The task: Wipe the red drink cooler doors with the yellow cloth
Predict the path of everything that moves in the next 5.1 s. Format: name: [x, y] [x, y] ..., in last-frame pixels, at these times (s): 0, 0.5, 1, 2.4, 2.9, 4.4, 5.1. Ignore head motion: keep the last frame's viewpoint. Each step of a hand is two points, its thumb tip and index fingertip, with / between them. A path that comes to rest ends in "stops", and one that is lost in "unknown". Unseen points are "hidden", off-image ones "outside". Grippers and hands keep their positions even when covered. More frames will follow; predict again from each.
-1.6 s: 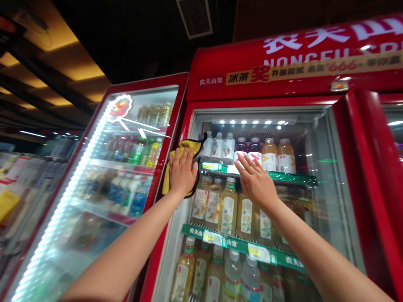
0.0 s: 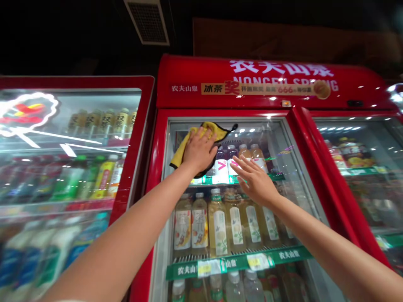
yellow cloth with black trim: [199, 144] [206, 141] [223, 136] [272, 135] [284, 132] [324, 217] outside
left hand: [215, 148]/[215, 135] [223, 141]/[220, 130] [241, 136]/[237, 124] [292, 134]/[284, 124] [303, 125]/[298, 120] [353, 231]/[352, 204] outside
right hand: [242, 177]/[230, 165] [257, 182]/[242, 168] [276, 180]/[261, 164] [316, 172]/[303, 154] [322, 176]/[315, 157] [384, 241]/[352, 210] outside

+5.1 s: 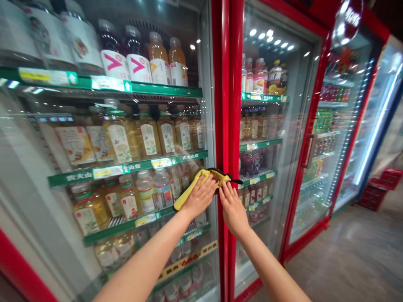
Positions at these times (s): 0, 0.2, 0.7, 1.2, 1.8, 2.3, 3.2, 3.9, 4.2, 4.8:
yellow cloth with black trim: [200, 186] [196, 176] [162, 173] [104, 175] [55, 258] [100, 226] outside outside outside outside
left hand: [211, 195]/[222, 184] [206, 184]/[215, 173] [178, 180]/[185, 167] [131, 183]/[128, 165] [86, 259]/[95, 246] [120, 233]/[131, 222] [1, 198]/outside outside outside outside
right hand: [229, 202]/[218, 185] [221, 199]/[213, 181] [203, 185]/[194, 167] [192, 189]/[182, 174] [189, 222]/[180, 208] [178, 236]/[169, 222] [149, 242]/[137, 232] outside outside outside

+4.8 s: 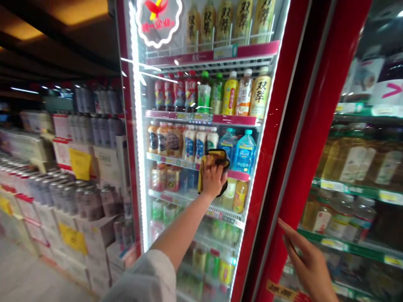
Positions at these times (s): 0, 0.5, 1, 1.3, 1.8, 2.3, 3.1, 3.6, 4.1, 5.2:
yellow cloth with black trim: [213, 170] [178, 170] [152, 162] [153, 160] [149, 156] [122, 165] [120, 185] [101, 189] [54, 167] hidden
red-framed glass cooler door with neon logo: [196, 164] [196, 164] [196, 164] [196, 164] [196, 164] [196, 164] [196, 164] [190, 168] [167, 175] outside
left hand: [228, 173]/[226, 163] [190, 171]/[189, 162] [164, 165]/[163, 155] [161, 165]/[163, 156] [148, 159]/[157, 158] [126, 171]/[124, 160] [122, 180]/[129, 173] [104, 180]/[112, 176] [51, 163]/[61, 149] unknown
right hand: [285, 239]/[276, 224] [238, 224]/[236, 211] [180, 185]/[173, 173] [176, 180]/[169, 169] [156, 178]/[153, 168] [127, 183]/[124, 173] unknown

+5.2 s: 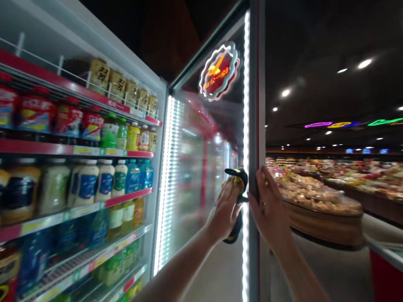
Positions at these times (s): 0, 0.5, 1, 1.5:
yellow cloth with black trim: [233, 201] [246, 188] [240, 152] [246, 123]
red-framed glass cooler door with neon logo: [207, 193] [212, 184] [204, 168] [205, 155]
left hand: [240, 204]/[242, 183] [253, 192]/[259, 182] [244, 151]/[251, 146] [255, 120]/[259, 110]
right hand: [252, 193]/[257, 169] [270, 181]/[277, 168] [267, 172]/[265, 164] [259, 144]/[253, 138]

